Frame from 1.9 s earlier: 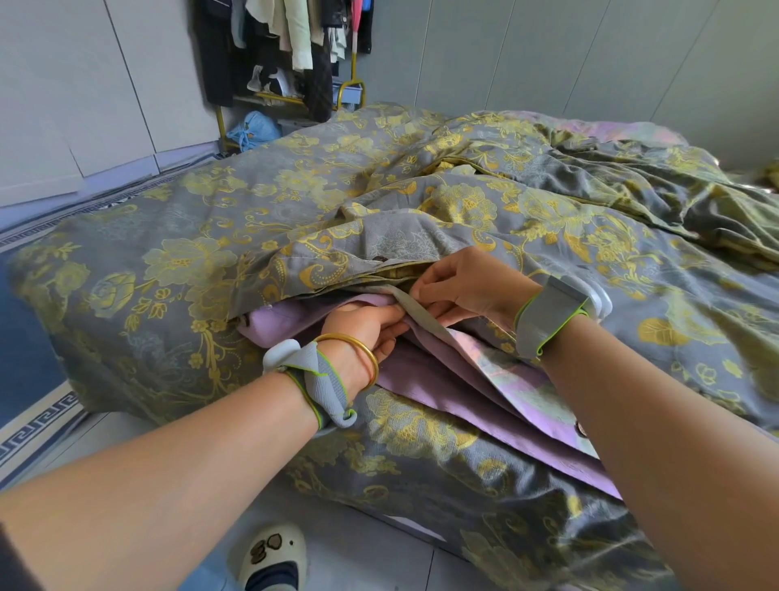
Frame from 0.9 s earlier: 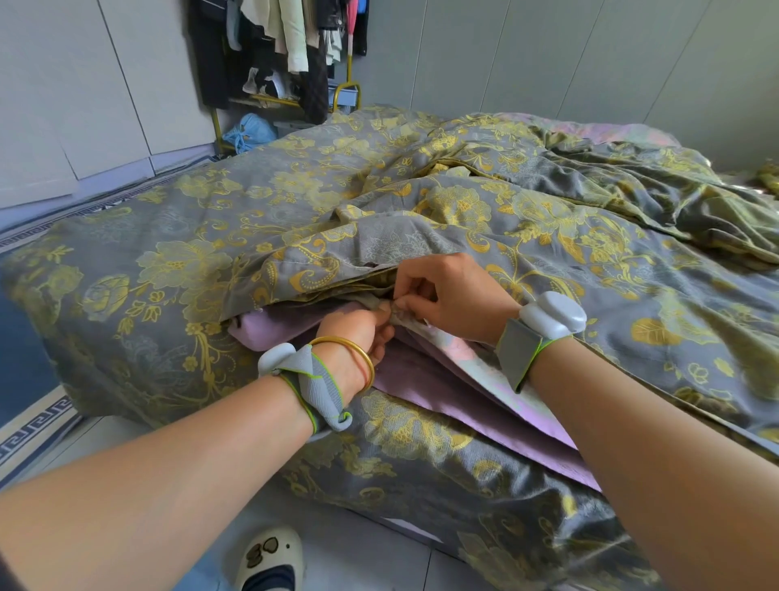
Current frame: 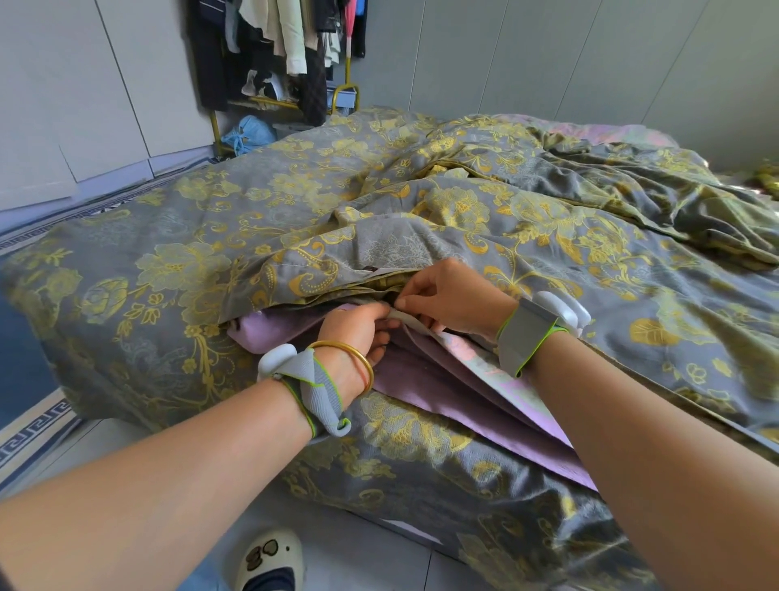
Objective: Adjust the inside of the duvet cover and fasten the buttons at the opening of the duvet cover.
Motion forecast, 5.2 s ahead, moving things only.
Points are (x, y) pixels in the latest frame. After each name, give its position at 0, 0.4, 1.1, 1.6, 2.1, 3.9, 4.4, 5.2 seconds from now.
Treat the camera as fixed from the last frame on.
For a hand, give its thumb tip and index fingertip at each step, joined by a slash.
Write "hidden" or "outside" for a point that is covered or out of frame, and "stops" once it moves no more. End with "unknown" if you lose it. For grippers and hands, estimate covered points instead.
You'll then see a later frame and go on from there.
pink and lilac buttoned duvet cover: (463, 384) (457, 380) (408, 369) (375, 367) (374, 365) (366, 338) (380, 307) (367, 301)
grey duvet with yellow flowers: (572, 239) (572, 239) (572, 239) (485, 225) (479, 218) (491, 206) stops
left hand: (386, 305)/(390, 309) (378, 309)/(360, 307) (318, 295)/(314, 299) (276, 310)/(278, 308) (274, 305)/(269, 308) unknown
right hand: (399, 299)/(401, 308) (402, 305)/(396, 315) (355, 309)/(342, 310) (305, 285)/(295, 252) (325, 220)/(343, 232) (318, 252)/(332, 256) (338, 221)/(338, 229) (270, 207)/(269, 207)

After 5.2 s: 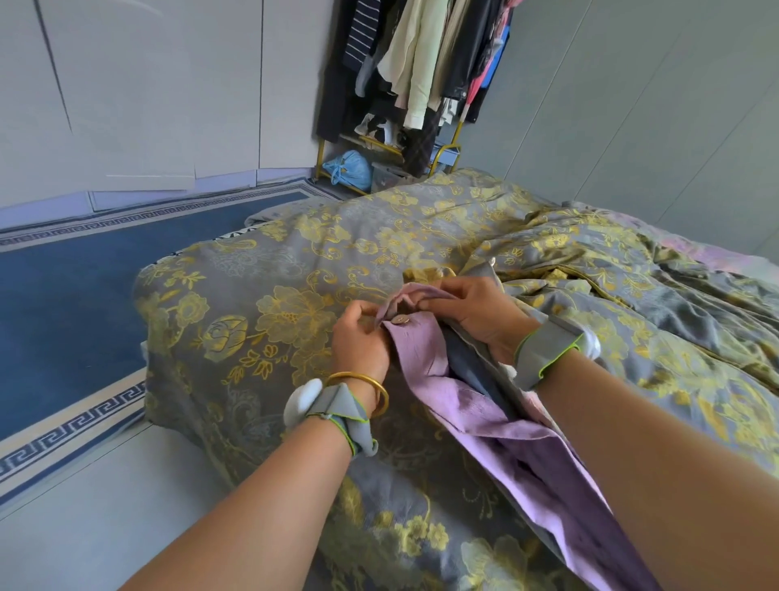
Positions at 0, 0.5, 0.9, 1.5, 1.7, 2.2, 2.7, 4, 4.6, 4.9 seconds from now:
pink and lilac buttoned duvet cover: (499, 439) (477, 460) (472, 481) (469, 486) (462, 479) (473, 489) (475, 436) (450, 460) (474, 463) (506, 400)
left hand: (391, 321)/(389, 316) (350, 328)/(367, 320) (357, 352)/(346, 328) (400, 417)/(417, 417) (394, 411)/(423, 407) (444, 412)/(442, 401) (389, 346)/(392, 362) (392, 345)/(391, 344) (401, 339)/(404, 343) (387, 324)/(383, 330)
right hand: (418, 306)/(416, 304) (406, 330)/(390, 325) (427, 380)/(439, 370) (448, 375)/(445, 373) (444, 387)/(435, 375) (446, 379)/(436, 366) (395, 410)/(388, 415) (451, 379)/(427, 369) (449, 346)/(433, 348) (416, 352)/(416, 349)

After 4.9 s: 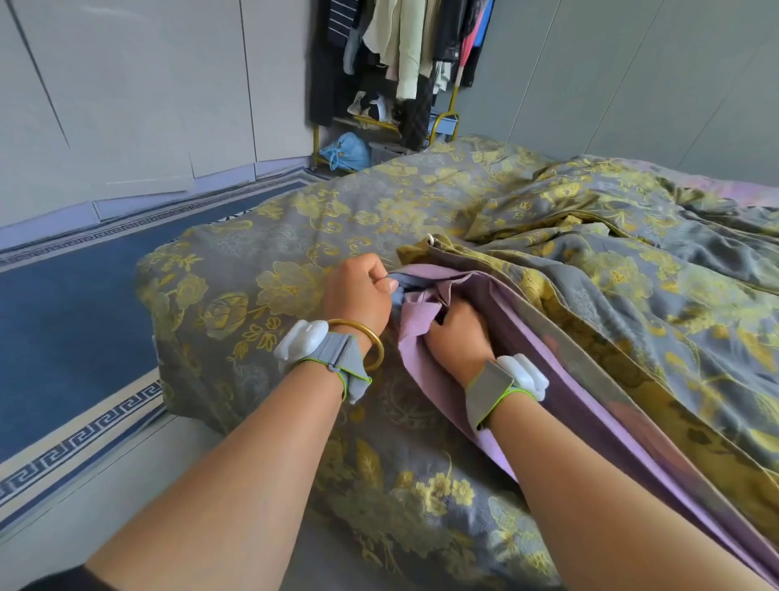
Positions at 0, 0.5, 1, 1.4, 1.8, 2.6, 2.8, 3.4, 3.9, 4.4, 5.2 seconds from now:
pink and lilac buttoned duvet cover: (523, 347) (444, 423) (451, 422) (432, 417) (430, 410) (440, 400) (449, 411) stops
left hand: (389, 280)/(385, 287) (433, 311)/(405, 318) (382, 334)/(381, 330) (373, 329)/(357, 329) (370, 319)/(362, 307) (398, 274)/(396, 302) (394, 271)/(395, 292) (410, 294)/(386, 304) (404, 299)/(406, 297) (415, 300)/(414, 303) (415, 298)/(411, 298)
right hand: (423, 308)/(424, 307) (403, 331)/(411, 323) (416, 344)/(432, 312) (398, 339)/(401, 335) (404, 340)/(399, 342) (412, 301)/(410, 306) (400, 308)/(395, 308) (410, 307)/(411, 310) (419, 310)/(415, 306) (429, 303)/(417, 315) (425, 299)/(424, 315)

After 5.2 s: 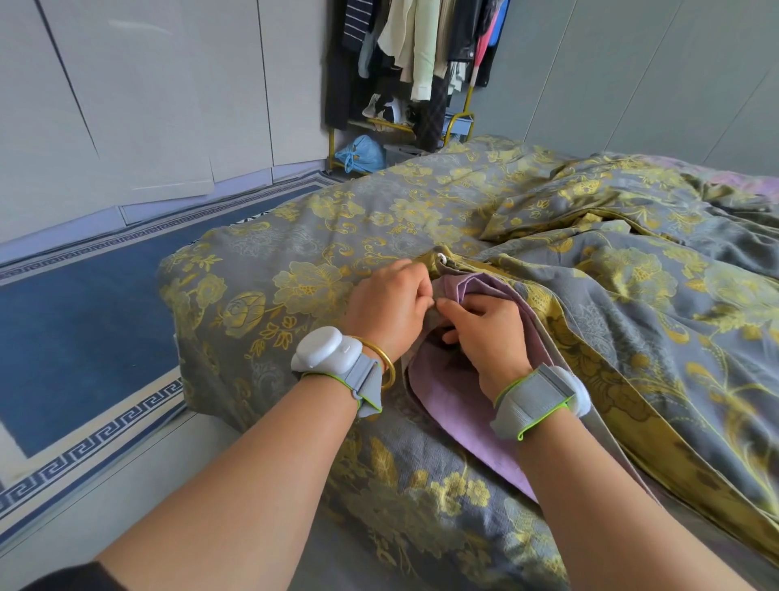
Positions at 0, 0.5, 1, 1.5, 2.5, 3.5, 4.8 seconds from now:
pink and lilac buttoned duvet cover: (463, 408) (463, 409) (467, 409) (463, 408) (470, 444) (481, 404) (569, 455)
left hand: (430, 296)/(425, 296) (427, 296)/(427, 299) (424, 292)/(424, 294) (400, 290)/(408, 288) (373, 318)/(375, 321) (360, 312)/(368, 317) (521, 440)/(535, 446)
right hand: (439, 297)/(438, 314) (438, 306)/(434, 313) (444, 301)/(446, 311) (434, 304)/(434, 298) (398, 405)/(410, 319) (505, 380)/(498, 391) (551, 413)/(551, 408)

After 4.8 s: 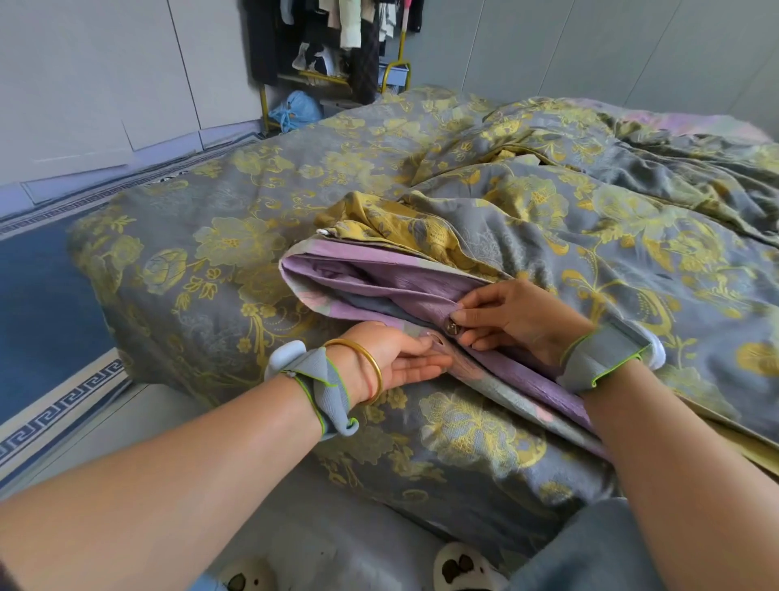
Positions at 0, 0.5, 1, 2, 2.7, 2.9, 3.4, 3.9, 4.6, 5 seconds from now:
pink and lilac buttoned duvet cover: (469, 353) (476, 349) (481, 341) (493, 325) (491, 325) (490, 325) (489, 321) (498, 328) (498, 363) (507, 374)
left hand: (431, 348)/(440, 350) (440, 330)/(446, 336) (432, 332)/(448, 319) (464, 276)/(461, 279) (466, 289)/(467, 291) (465, 288)/(469, 296) (474, 292)/(471, 289) (472, 268)/(472, 300) (450, 297)/(452, 321) (402, 346)/(402, 369)
right hand: (453, 321)/(454, 318) (457, 324)/(459, 316) (461, 308)/(466, 304) (478, 292)/(478, 273) (475, 293)/(475, 281) (482, 278)/(480, 282) (484, 271)/(479, 286) (482, 277)/(480, 287) (460, 332)/(453, 325) (504, 320)/(501, 317)

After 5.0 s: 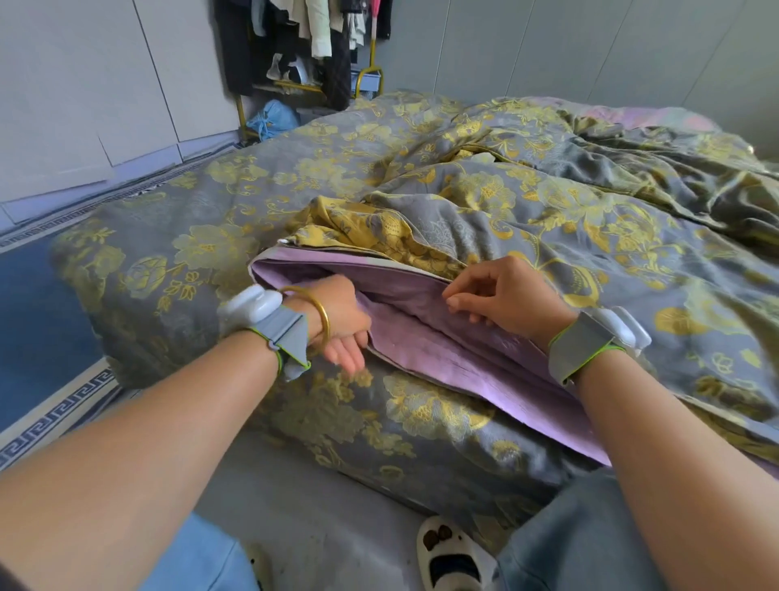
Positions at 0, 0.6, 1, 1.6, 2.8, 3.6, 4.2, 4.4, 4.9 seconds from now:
pink and lilac buttoned duvet cover: (456, 347) (471, 367) (500, 388) (539, 419) (539, 419) (689, 459) (661, 468) (681, 479) (691, 446)
grey duvet with yellow flowers: (566, 219) (569, 235) (573, 239) (580, 249) (601, 256) (603, 256) (622, 263) (630, 262) (630, 262)
left hand: (364, 329)/(365, 350) (460, 255)/(441, 271) (506, 266)/(487, 254) (441, 311)/(429, 292) (561, 423)/(556, 370) (524, 309)/(549, 331) (564, 401)/(563, 386) (580, 470)/(591, 409) (591, 356)/(596, 355)
right hand: (452, 300)/(449, 298) (474, 338)/(460, 327) (507, 324)/(504, 330) (540, 378)/(526, 341) (611, 375)/(606, 385) (538, 406)/(542, 392) (598, 387)/(593, 391) (624, 384)/(622, 394) (568, 451)/(549, 462)

